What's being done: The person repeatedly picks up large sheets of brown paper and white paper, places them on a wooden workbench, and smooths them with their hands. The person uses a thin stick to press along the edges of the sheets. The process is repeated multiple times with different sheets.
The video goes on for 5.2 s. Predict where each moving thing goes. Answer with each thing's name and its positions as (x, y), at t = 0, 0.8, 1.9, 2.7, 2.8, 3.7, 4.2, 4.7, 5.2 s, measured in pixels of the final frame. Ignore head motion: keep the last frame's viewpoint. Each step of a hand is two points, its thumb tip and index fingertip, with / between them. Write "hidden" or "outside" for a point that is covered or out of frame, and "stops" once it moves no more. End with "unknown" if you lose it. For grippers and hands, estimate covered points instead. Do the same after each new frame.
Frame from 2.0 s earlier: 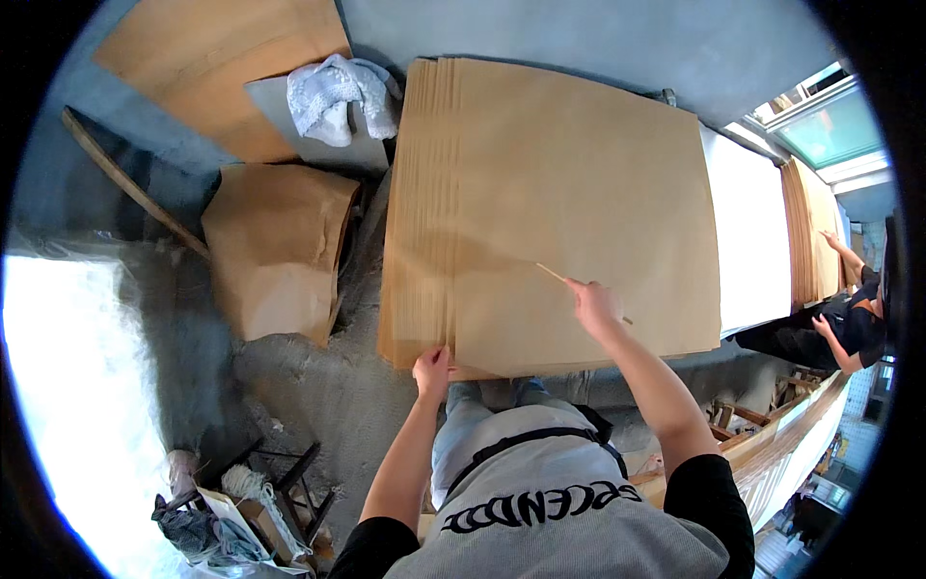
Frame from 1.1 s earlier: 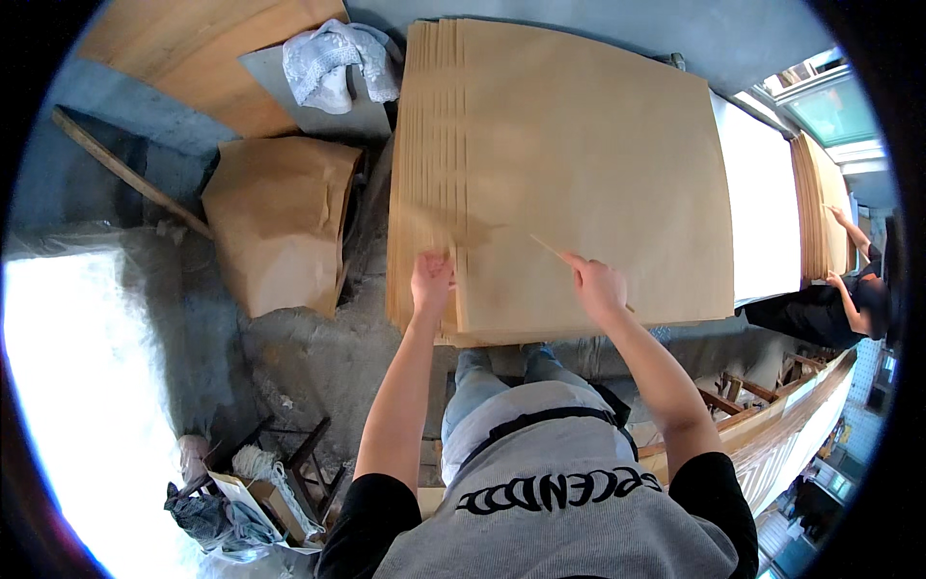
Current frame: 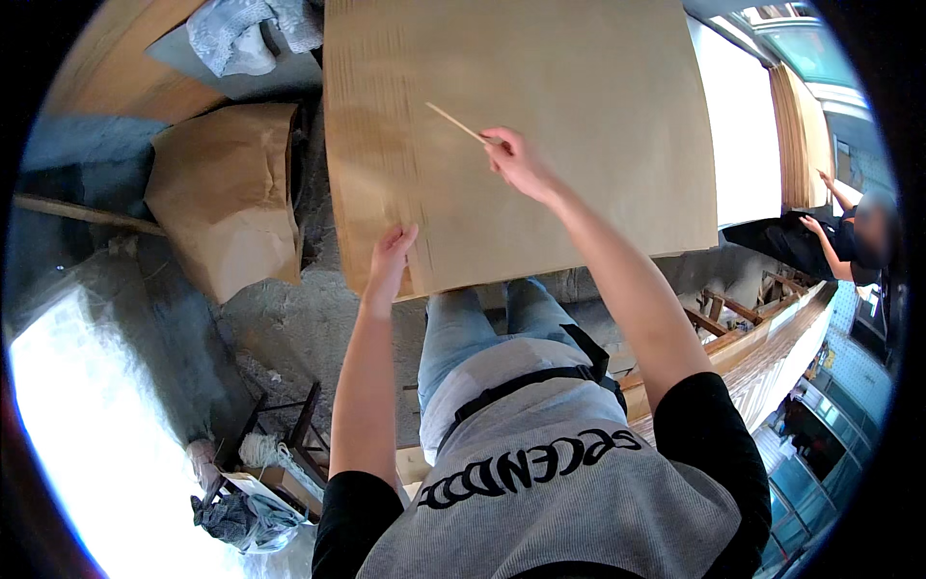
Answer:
thin wooden stick: (475, 136) (647, 279) (658, 237) (649, 258) (657, 250) (727, 248) (708, 234) (755, 238) (573, 189)
bunch of large brown paper sheets: (521, 123) (591, 129) (560, 117) (571, 126) (581, 127) (527, 126) (531, 127) (542, 107) (447, 103)
large white paper sheet: (741, 127) (741, 127) (741, 127) (741, 127) (741, 127) (741, 127) (733, 153) (747, 133) (689, 155)
left hand: (411, 232)/(414, 234) (503, 243)/(503, 246) (482, 241)/(488, 244) (472, 256)/(476, 263) (475, 262)/(482, 270) (454, 277)/(465, 285) (458, 280)/(465, 286) (494, 271)/(497, 276) (516, 269)/(517, 270)
right hand: (494, 147)/(487, 143) (658, 239)/(652, 252) (655, 226)/(655, 236) (641, 249)/(641, 268) (659, 257)/(651, 268) (725, 252)/(723, 254) (707, 227)/(706, 227) (769, 221)/(766, 221) (571, 199)/(566, 197)

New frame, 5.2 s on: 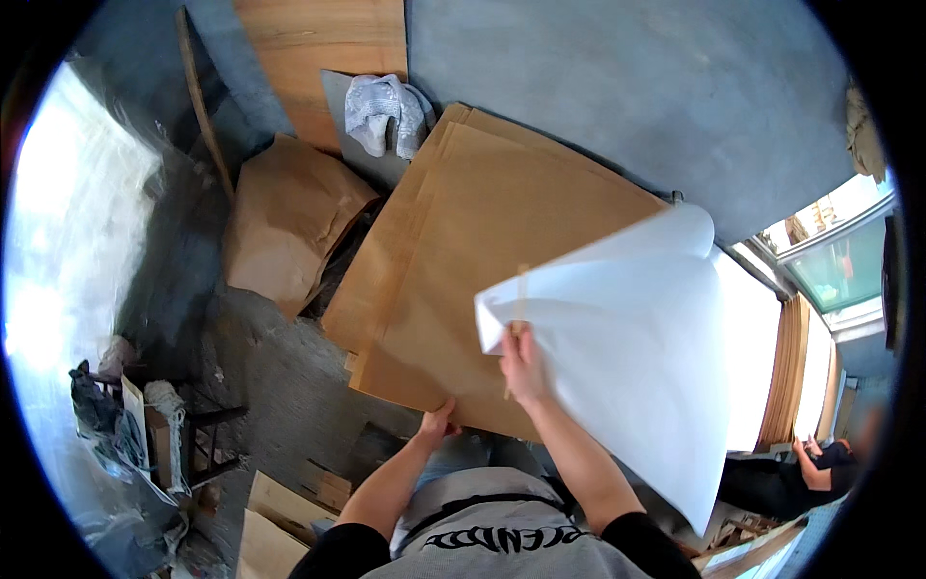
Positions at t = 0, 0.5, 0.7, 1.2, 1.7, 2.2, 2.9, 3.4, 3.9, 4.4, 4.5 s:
thin wooden stick: (515, 330) (436, 361) (514, 425) (625, 453) (646, 445) (655, 470) (647, 471) (636, 480) (624, 488) (612, 465) (611, 467)
bunch of large brown paper sheets: (470, 246) (530, 316) (523, 316) (540, 329) (521, 319) (531, 335) (529, 329) (532, 329) (544, 324) (551, 310) (554, 315)
large white paper sheet: (637, 340) (548, 283) (558, 294) (573, 307) (550, 300) (543, 327) (541, 323) (552, 334) (572, 337) (581, 330) (584, 336)
left hand: (453, 398)/(456, 403) (449, 399)/(453, 411) (445, 398)/(447, 410) (427, 396)/(428, 404) (410, 398)/(410, 405) (387, 389)/(391, 396) (389, 385)/(390, 393) (385, 388)/(383, 396) (372, 383)/(370, 388) (359, 377)/(362, 387) (365, 376)/(370, 386)
right hand: (509, 335)/(508, 336) (435, 371)/(431, 377) (507, 405)/(501, 412) (640, 436)/(633, 433) (645, 425)/(642, 429) (654, 452)/(650, 455) (654, 448)/(651, 454) (646, 457)/(643, 457) (633, 460)/(625, 465) (612, 452)/(604, 456) (612, 452)/(604, 457)

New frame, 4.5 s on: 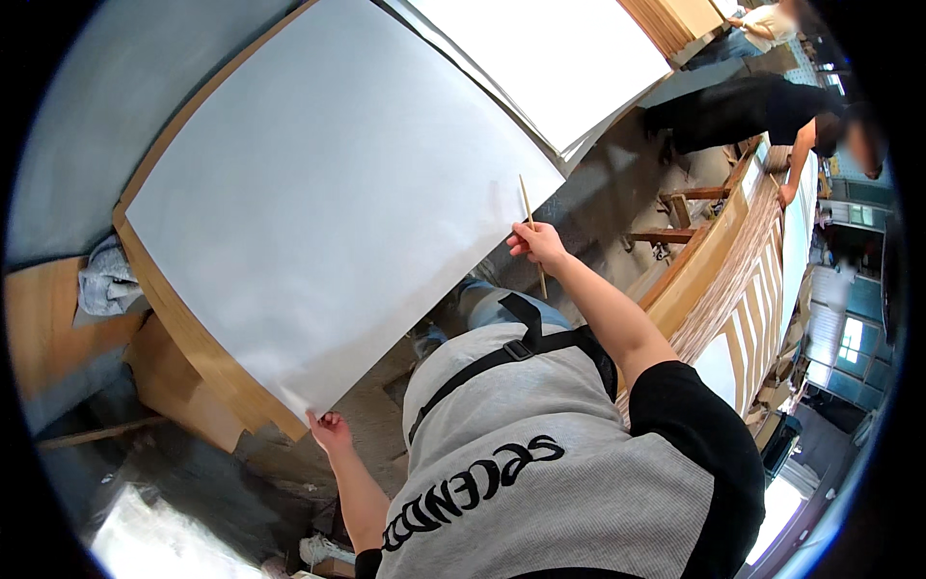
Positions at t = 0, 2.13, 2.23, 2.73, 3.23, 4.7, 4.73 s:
thin wooden stick: (532, 236) hidden hidden outside (473, 506) stops
bunch of large brown paper sheets: (318, 210) (776, 508) (767, 511) (699, 462) (621, 430) (611, 428) (611, 428)
large white paper sheet: (340, 203) hidden hidden (669, 479) (607, 444) stops

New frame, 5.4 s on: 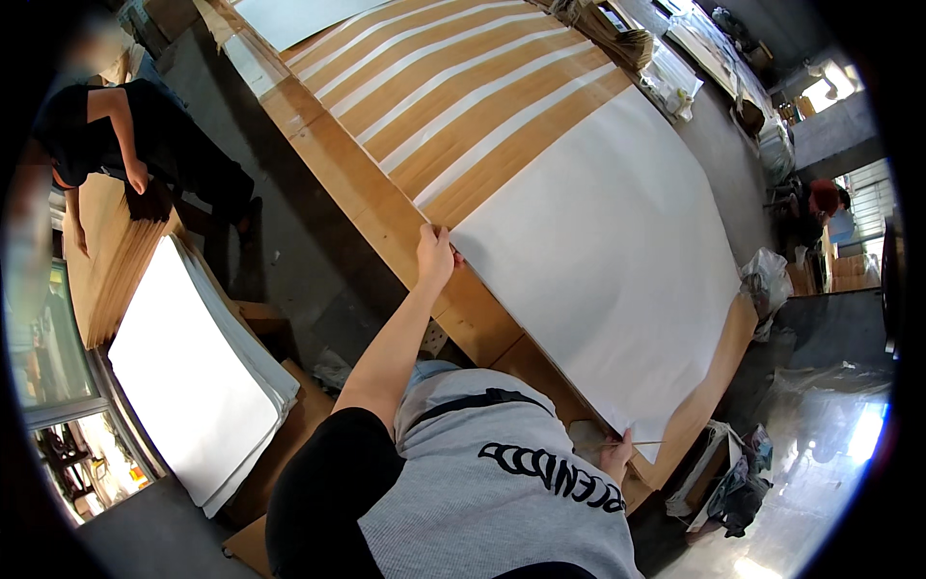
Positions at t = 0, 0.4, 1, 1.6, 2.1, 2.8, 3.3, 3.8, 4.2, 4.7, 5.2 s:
thin wooden stick: (634, 443) (630, 444) (628, 439) (626, 435) (605, 446) (549, 404) (477, 478) (445, 576) outside outside outside
bunch of large brown paper sheets: (586, 256) (590, 252) (596, 257) (606, 279) (636, 300) (605, 270) (605, 270) hidden hidden hidden hidden
large white paper sheet: (608, 263) (610, 263) (606, 266) (617, 292) (654, 320) (626, 289) (626, 289) hidden hidden hidden hidden
left hand: (445, 226)/(444, 235) (443, 228)/(442, 236) (432, 221)/(438, 233) (420, 210)/(430, 223) (418, 208)/(418, 221) (418, 437)/(424, 441) (460, 509)/(465, 506) (511, 567)/(511, 563) (538, 556)/(536, 553) (529, 566)/(525, 564) (540, 568)/(538, 566)
right hand: (630, 431)/(626, 425) (629, 431)/(624, 426) (633, 433)/(628, 427) (619, 424)/(612, 419) (607, 453)/(597, 453) (559, 410)/(557, 408) (484, 473)/(479, 469) (446, 577)/(442, 573) outside outside outside

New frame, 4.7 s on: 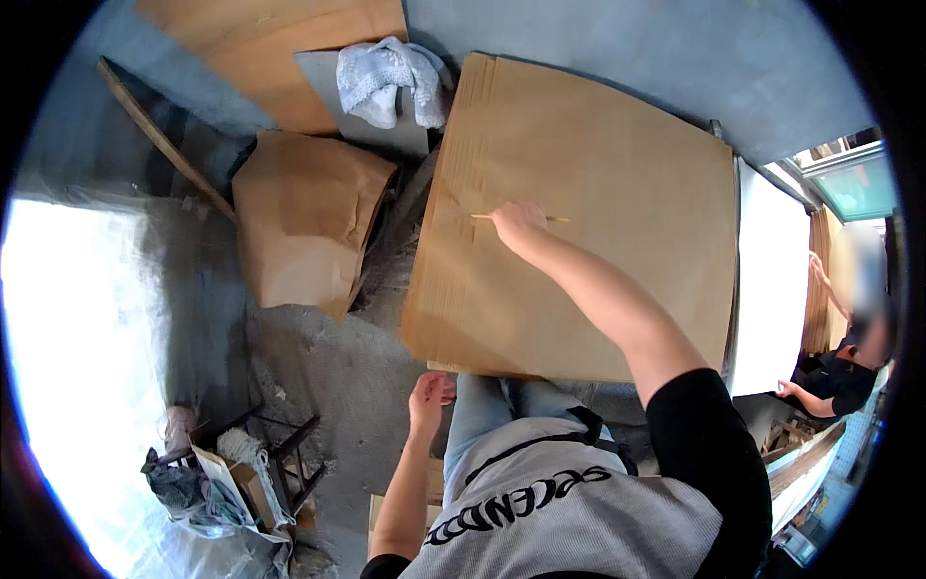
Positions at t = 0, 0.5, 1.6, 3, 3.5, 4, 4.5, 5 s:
thin wooden stick: (518, 219) (534, 202) (503, 215) (573, 265) (582, 288) (578, 345) (584, 337) (588, 342)
bunch of large brown paper sheets: (586, 224) (598, 226) (590, 239) (589, 240) (599, 250) (594, 239) (602, 241) (602, 240)
left hand: (439, 381)/(443, 377) (393, 358)/(398, 358) (396, 358)/(400, 361) (466, 344)/(481, 323) (468, 353)/(485, 339) (477, 321)/(474, 314) (484, 313)/(474, 310) (484, 320)/(476, 322)
right hand: (501, 222)/(505, 225) (517, 204)/(513, 205) (497, 215)/(494, 221) (559, 261)/(547, 253) (574, 281)/(566, 272) (573, 338)/(574, 344) (591, 347)/(592, 350) (593, 349)/(591, 353)

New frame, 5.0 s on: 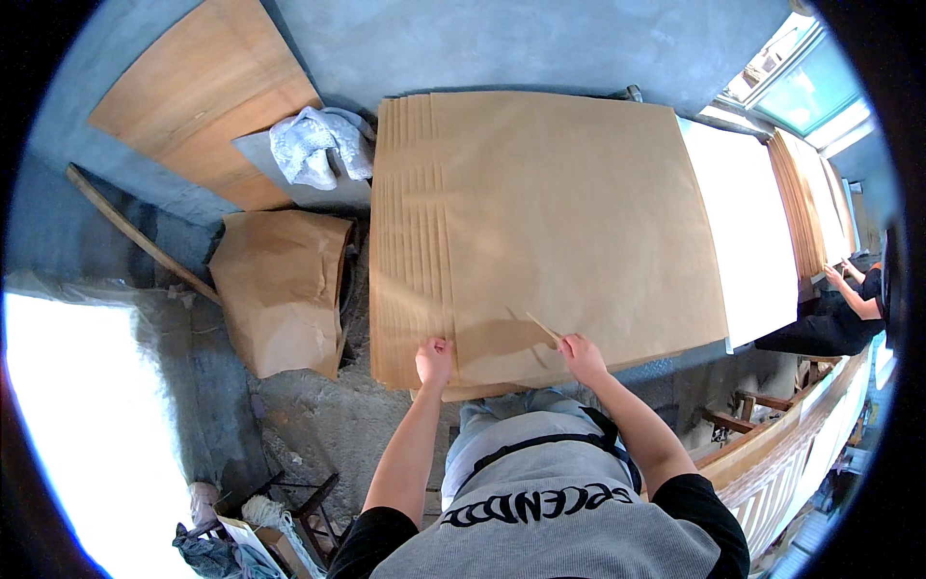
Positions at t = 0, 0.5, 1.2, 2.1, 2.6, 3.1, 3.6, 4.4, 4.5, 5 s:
thin wooden stick: (557, 339) (557, 337) (552, 313) (612, 374) (664, 366) (644, 368) (651, 363) (658, 336) (659, 335) (652, 349)
bunch of large brown paper sheets: (557, 239) (555, 237) (555, 239) (558, 263) (552, 243) (557, 230) (543, 229) (556, 250) (556, 241) (563, 229)
left hand: (450, 344)/(444, 347) (464, 331)/(456, 333) (455, 326)/(447, 325) (514, 384)/(515, 372) (473, 366)/(480, 370) (463, 360)/(471, 365) (476, 346)/(475, 355) (471, 353)/(479, 358) (476, 353)/(485, 359) (482, 347)/(475, 349)
right hand: (563, 344)/(565, 348) (564, 343)/(566, 348) (559, 321)/(560, 319) (593, 388)/(593, 391) (648, 356)/(646, 368) (644, 329)/(642, 344) (642, 338)/(639, 340) (653, 318)/(650, 330) (649, 320)/(649, 334) (646, 332)/(644, 338)

